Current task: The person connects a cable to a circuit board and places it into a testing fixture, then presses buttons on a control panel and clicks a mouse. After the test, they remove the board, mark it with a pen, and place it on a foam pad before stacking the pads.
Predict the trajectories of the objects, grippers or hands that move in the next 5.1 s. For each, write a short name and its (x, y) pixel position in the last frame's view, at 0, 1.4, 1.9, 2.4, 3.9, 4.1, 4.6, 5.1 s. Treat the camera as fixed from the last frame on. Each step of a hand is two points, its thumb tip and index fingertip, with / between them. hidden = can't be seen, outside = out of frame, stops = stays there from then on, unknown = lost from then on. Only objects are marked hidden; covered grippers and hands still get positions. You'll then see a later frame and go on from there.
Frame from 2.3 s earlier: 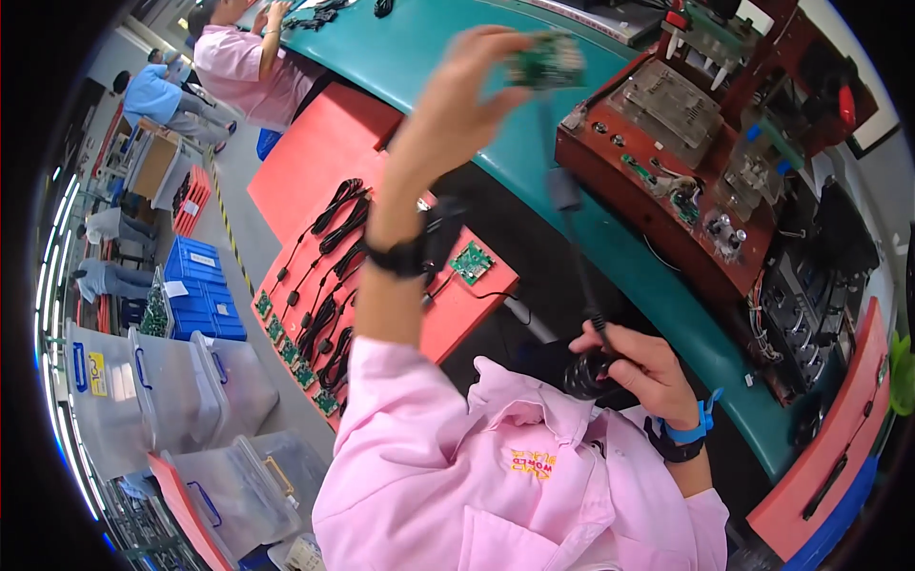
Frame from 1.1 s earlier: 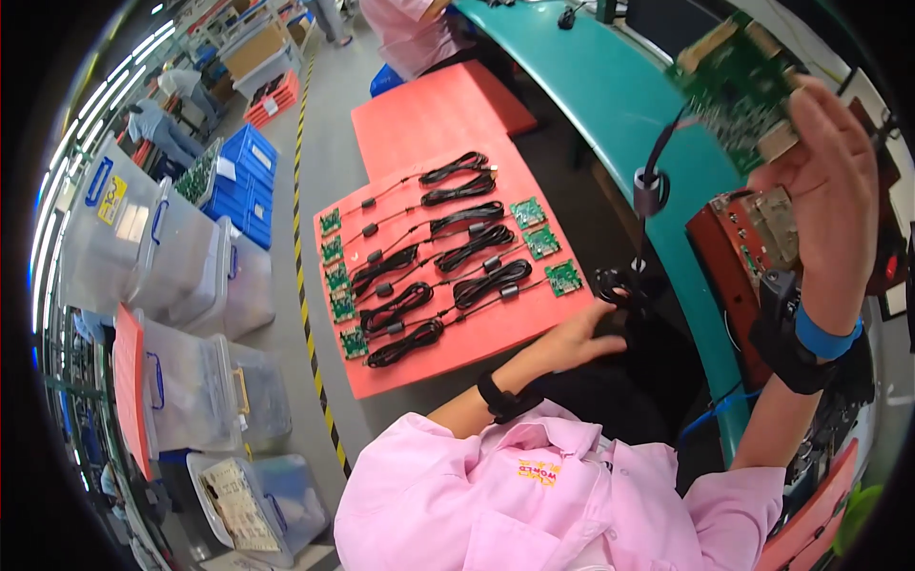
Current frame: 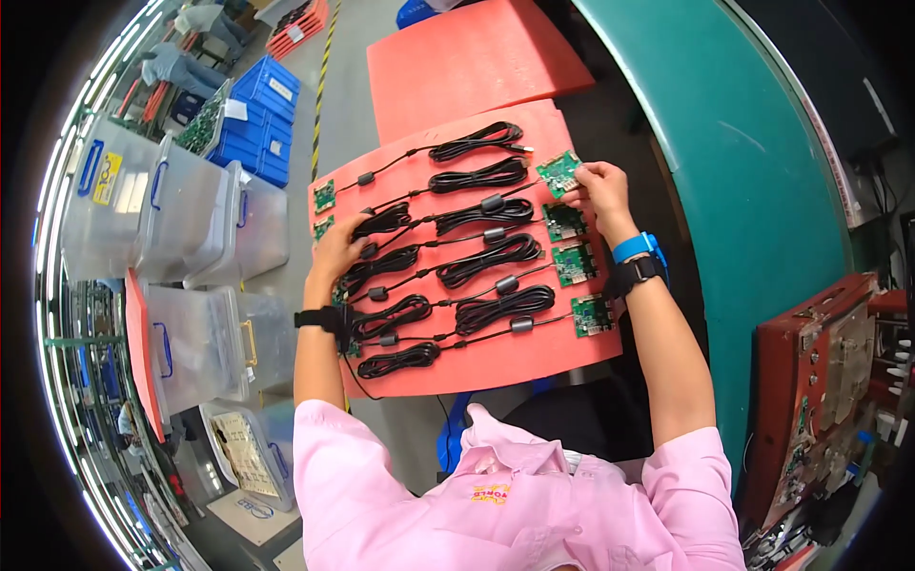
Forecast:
green circuit board with black cable: hidden hidden hidden hidden outside (793, 548) (746, 469) (777, 439)
left hand: (364, 237)/(365, 215) (362, 240)/(375, 212) (439, 257)/(433, 228) (649, 418)/(648, 413) (678, 532)/(685, 532) (697, 560)/(734, 548) (706, 490)/(770, 434) (750, 495)/(802, 443)
right hand: (578, 168)/(575, 170) (545, 193)/(561, 165) (548, 236)/(555, 218) (680, 492)/(697, 473) unknown

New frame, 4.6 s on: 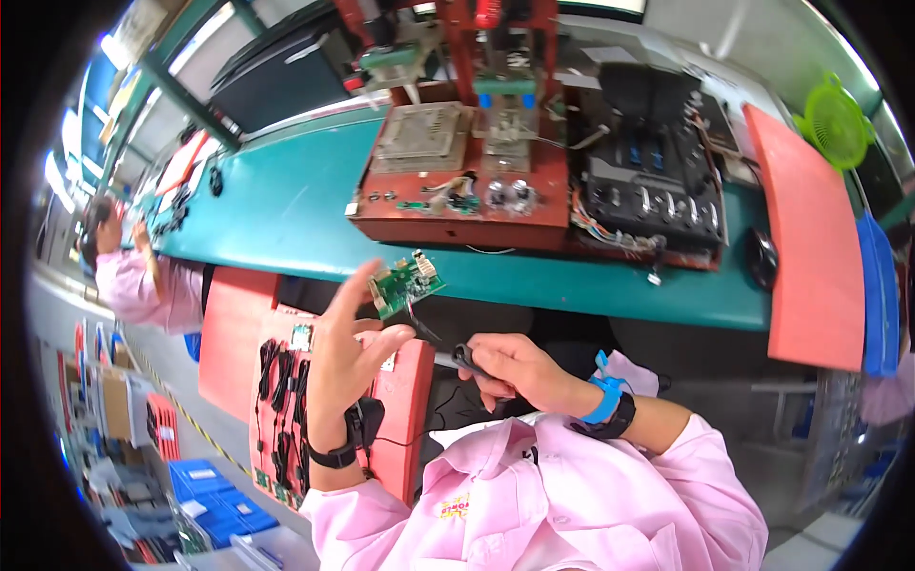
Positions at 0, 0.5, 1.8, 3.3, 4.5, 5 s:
green circuit board with black cable: (405, 283) (404, 242) (420, 126) (402, 141) (420, 140) (416, 144)
left hand: (402, 327)/(372, 262) (386, 290)/(397, 220) (389, 146)/(410, 130) (409, 372)/(428, 367) (356, 275)/(346, 264) (356, 253)/(345, 246)
right hand: (474, 353)/(465, 385) (454, 327)/(451, 352) (425, 322)/(412, 290) (437, 355)/(416, 332) (378, 338)/(375, 324) (428, 289)/(428, 260)

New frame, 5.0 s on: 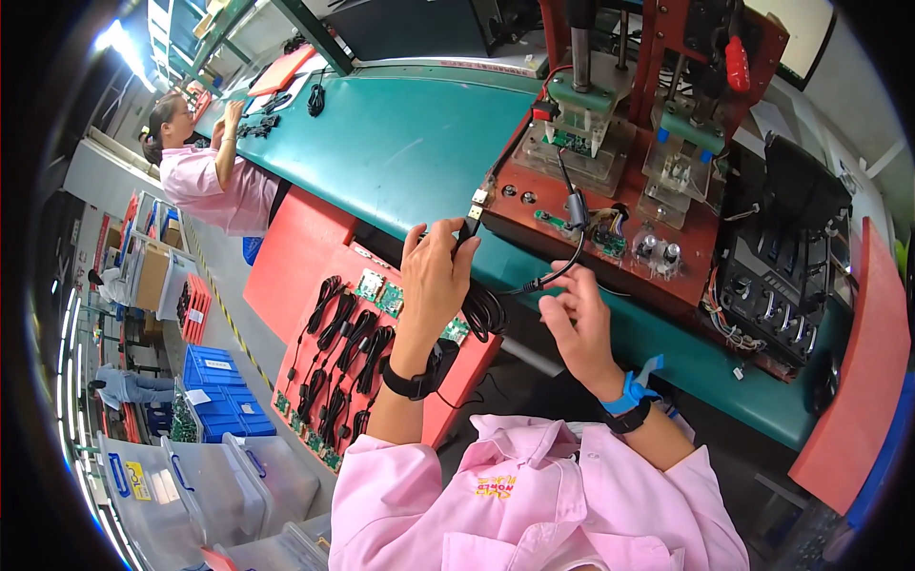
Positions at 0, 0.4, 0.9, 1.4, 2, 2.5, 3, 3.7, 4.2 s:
left hand: (472, 238)/(461, 227) (470, 227)/(458, 214) (475, 226)/(463, 214) (495, 219)/(476, 206) (520, 169)/(507, 169) (521, 179)/(518, 173) (499, 180)/(501, 172) (426, 177)/(418, 188) (417, 180)/(415, 183)
right hand: (539, 305)/(546, 272) (552, 300)/(551, 269) (549, 321)/(553, 253) (546, 330)/(542, 270) (690, 280)/(700, 242) (561, 229)/(573, 217) (526, 204)/(536, 199) (501, 184)/(512, 175) (499, 192)/(508, 183)

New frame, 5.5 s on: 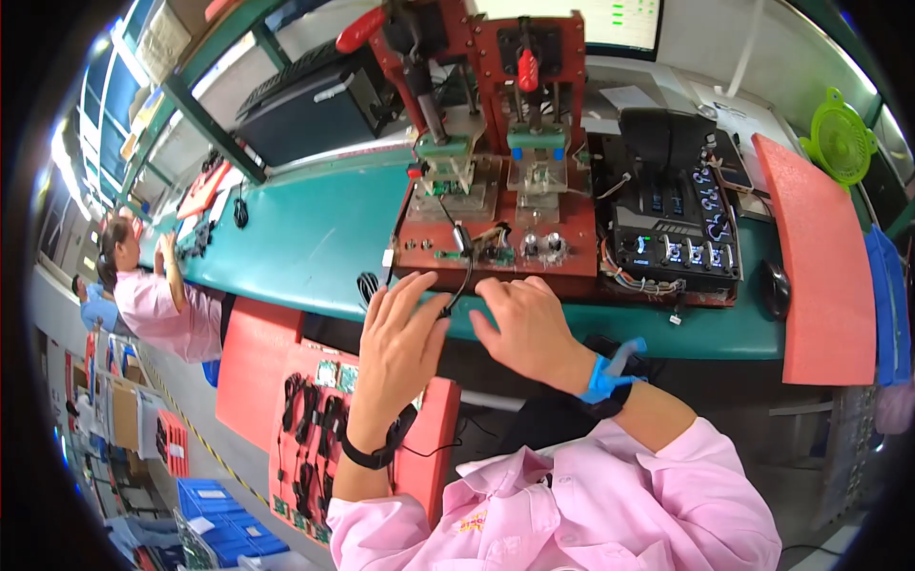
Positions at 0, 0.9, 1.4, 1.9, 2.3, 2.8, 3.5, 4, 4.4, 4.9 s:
left hand: (437, 328)/(445, 295) (434, 251)/(445, 224) (416, 271)/(433, 245) (434, 280)/(453, 247) (493, 268)/(496, 242) (495, 255)/(496, 247) (509, 256)/(500, 242) (449, 268)/(460, 230) (443, 274)/(456, 232) (478, 272)/(474, 233)
right hand: (480, 327)/(487, 293) (440, 339)/(425, 307) (452, 319)/(449, 265) (467, 313)/(465, 257) (530, 355)/(528, 325) (567, 361)/(565, 354) (580, 349)/(575, 347) (533, 343)/(532, 309) (512, 323)/(510, 259) (518, 340)/(516, 277)

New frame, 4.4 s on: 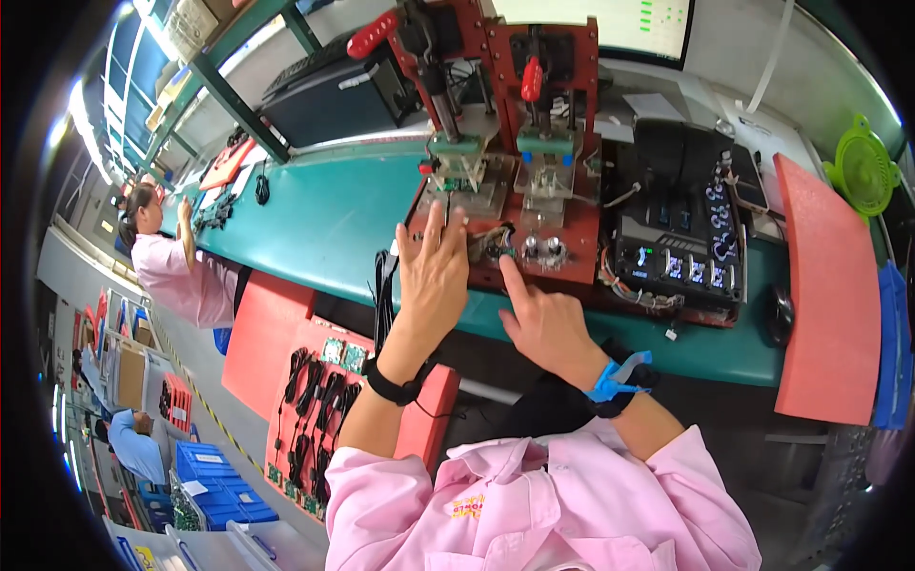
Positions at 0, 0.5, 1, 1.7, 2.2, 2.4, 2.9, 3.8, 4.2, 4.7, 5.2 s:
left hand: (446, 266)/(461, 228) (478, 267)/(478, 230) (530, 289)/(534, 238) (552, 294)/(550, 243) (542, 298)/(550, 252) (564, 357)/(584, 323) (550, 290)/(545, 238) (539, 281)/(539, 250) (549, 243)/(547, 234) (546, 244)/(547, 238) (533, 246)/(536, 232)
right hand: (507, 319)/(510, 258) (512, 335)/(515, 275) (560, 360)/(559, 355) (556, 368)/(557, 365) (554, 372)/(557, 369) (556, 374)/(561, 369) (557, 368)/(557, 365) stops

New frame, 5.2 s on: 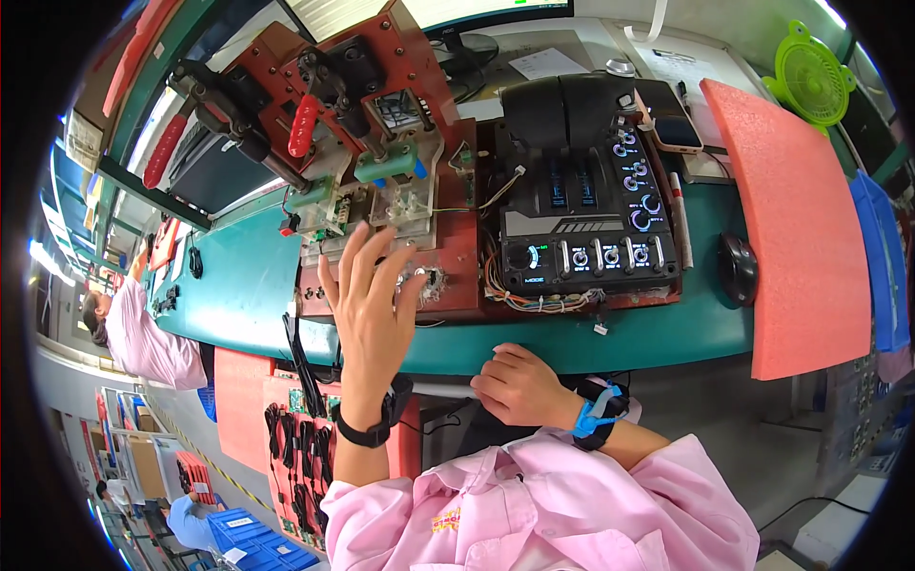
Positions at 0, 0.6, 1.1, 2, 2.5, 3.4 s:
left hand: (411, 276)/(409, 261) (469, 330)/(452, 346) (486, 334)/(468, 348) (491, 336)/(471, 350) (486, 334)/(466, 350) (480, 329)/(460, 349)
right hand: (483, 394)/(480, 386) (568, 259)/(583, 247) (551, 252)/(562, 248) (566, 256)/(574, 243) (614, 233)/(621, 221) (664, 210)/(658, 183)

